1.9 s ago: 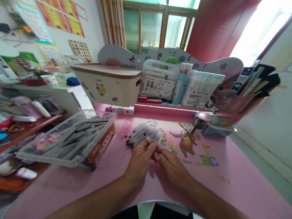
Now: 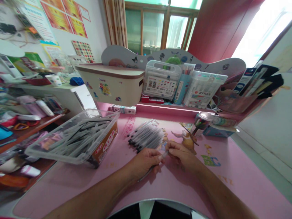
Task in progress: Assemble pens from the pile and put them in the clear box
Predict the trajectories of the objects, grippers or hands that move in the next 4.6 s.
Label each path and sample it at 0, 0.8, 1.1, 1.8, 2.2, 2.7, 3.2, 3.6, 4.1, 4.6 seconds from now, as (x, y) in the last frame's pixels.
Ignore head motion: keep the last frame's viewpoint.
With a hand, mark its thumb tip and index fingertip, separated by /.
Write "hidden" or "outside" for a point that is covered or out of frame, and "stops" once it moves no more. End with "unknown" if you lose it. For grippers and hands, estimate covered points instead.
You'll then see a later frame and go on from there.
translucent gel pen: (153, 166) (156, 163) (156, 163) (156, 163) (151, 165) (151, 166) (149, 166) (149, 160) (146, 157) (153, 166)
thin black ink refill: hidden hidden hidden hidden hidden hidden (167, 147) (166, 139) hidden hidden
left hand: (165, 157)/(164, 164) (165, 162)/(162, 167) (165, 161)/(162, 167) (165, 160)/(163, 165) (163, 154)/(163, 160) (162, 153)/(164, 161) (160, 154)/(161, 160) (162, 157)/(160, 145) (150, 137)/(149, 150) (159, 151)/(163, 148)
right hand: (167, 148)/(167, 153) (164, 148)/(173, 158) (166, 146)/(172, 157) (166, 147)/(167, 153) (165, 146)/(167, 152) (172, 148)/(169, 147) (177, 136)/(180, 140) (177, 135)/(181, 140) (170, 151)/(172, 144) (165, 153)/(157, 148)

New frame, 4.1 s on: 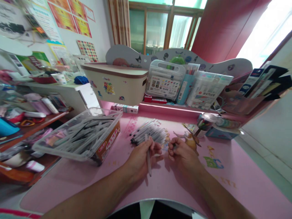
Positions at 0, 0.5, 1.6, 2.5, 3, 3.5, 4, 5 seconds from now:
translucent gel pen: (148, 156) (155, 166) (99, 121) hidden hidden hidden hidden hidden
translucent gel pen: hidden hidden (152, 158) (152, 158) (157, 155) (159, 143) (156, 144) (152, 166)
left hand: (152, 136)/(151, 150) (161, 151)/(165, 148) (112, 124)/(112, 122) (86, 122)/(85, 116) (155, 154)/(163, 154) (166, 147)/(165, 142) (160, 139)/(160, 146) (169, 151)/(164, 151)
right hand: (172, 152)/(174, 144) (167, 153)/(160, 148) (163, 151)/(157, 140) (166, 150)/(159, 144) (166, 151)/(162, 149) (166, 151)/(161, 151) (160, 153)/(154, 155) (171, 142)/(172, 156)

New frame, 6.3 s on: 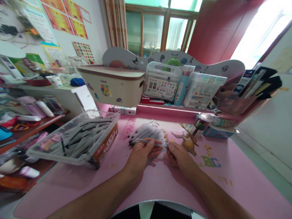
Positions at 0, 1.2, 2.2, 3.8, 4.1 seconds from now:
translucent gel pen: (151, 144) (150, 143) (127, 132) (155, 163) (151, 150)
left hand: (157, 139)/(158, 143) (157, 140)/(158, 144) (130, 128)/(134, 131) (159, 154)/(161, 150) (157, 147)/(159, 151)
right hand: (167, 144)/(169, 153) (166, 146)/(167, 150) (167, 147)/(172, 150) (163, 155)/(157, 146) (170, 147)/(165, 141)

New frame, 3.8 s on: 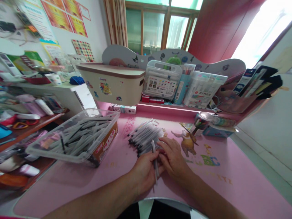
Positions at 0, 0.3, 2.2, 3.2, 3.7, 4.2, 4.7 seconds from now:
translucent gel pen: (155, 161) (151, 148) hidden hidden hidden hidden hidden
translucent gel pen: hidden hidden (153, 160) (159, 143) (158, 142) (157, 143) (157, 158)
left hand: (159, 153)/(161, 149) (157, 146)/(159, 149) (135, 158)/(141, 154) (165, 143)/(166, 147) (163, 143)/(163, 147) (161, 143)/(162, 148) (164, 146)/(163, 147)
right hand: (163, 153)/(157, 145) (169, 146)/(165, 140) (163, 153)/(158, 154) (161, 154)/(163, 162) (161, 152)/(164, 161) (160, 152)/(152, 153) (171, 141)/(167, 148)

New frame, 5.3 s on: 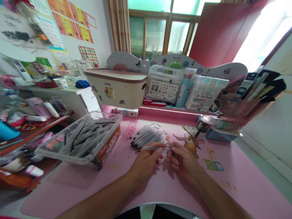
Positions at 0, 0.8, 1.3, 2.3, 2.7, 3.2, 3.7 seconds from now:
translucent gel pen: (156, 148) (153, 145) (153, 146) (151, 145) (151, 145) (127, 135) (150, 146)
thin black ink refill: hidden hidden hidden hidden (161, 150) (154, 148) (155, 147)
left hand: (164, 149)/(166, 147) (160, 142)/(160, 146) (159, 144)/(161, 148) (158, 143)/(160, 148) (158, 143)/(159, 148) (128, 129)/(133, 130) (160, 145)/(158, 145)
right hand: (171, 147)/(171, 149) (169, 146)/(169, 153) (169, 147)/(169, 157) (166, 151)/(169, 155) (167, 153)/(167, 155) (167, 156)/(172, 160) (164, 155)/(166, 160)

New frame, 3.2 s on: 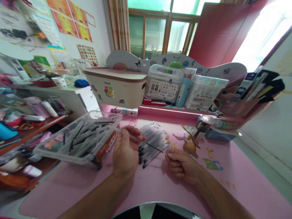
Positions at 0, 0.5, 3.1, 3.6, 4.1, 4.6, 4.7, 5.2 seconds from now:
translucent gel pen: (127, 134) (150, 145) (71, 125) hidden hidden hidden hidden hidden
translucent gel pen: hidden hidden (154, 159) (154, 159) (157, 160) (160, 148) (159, 149) (157, 148)
left hand: (128, 128)/(133, 130) (160, 144)/(158, 145) (84, 120)/(84, 122) (130, 158)/(138, 156) (187, 190)/(191, 196) (165, 151)/(164, 149) (164, 149)/(163, 151) (161, 149)/(162, 154)
right hand: (167, 156)/(172, 159) (164, 154)/(166, 159) (170, 152)/(165, 150) (165, 155)/(160, 153) (167, 158)/(166, 159) (164, 157)/(161, 163) (163, 158)/(161, 166) (163, 156)/(160, 167)

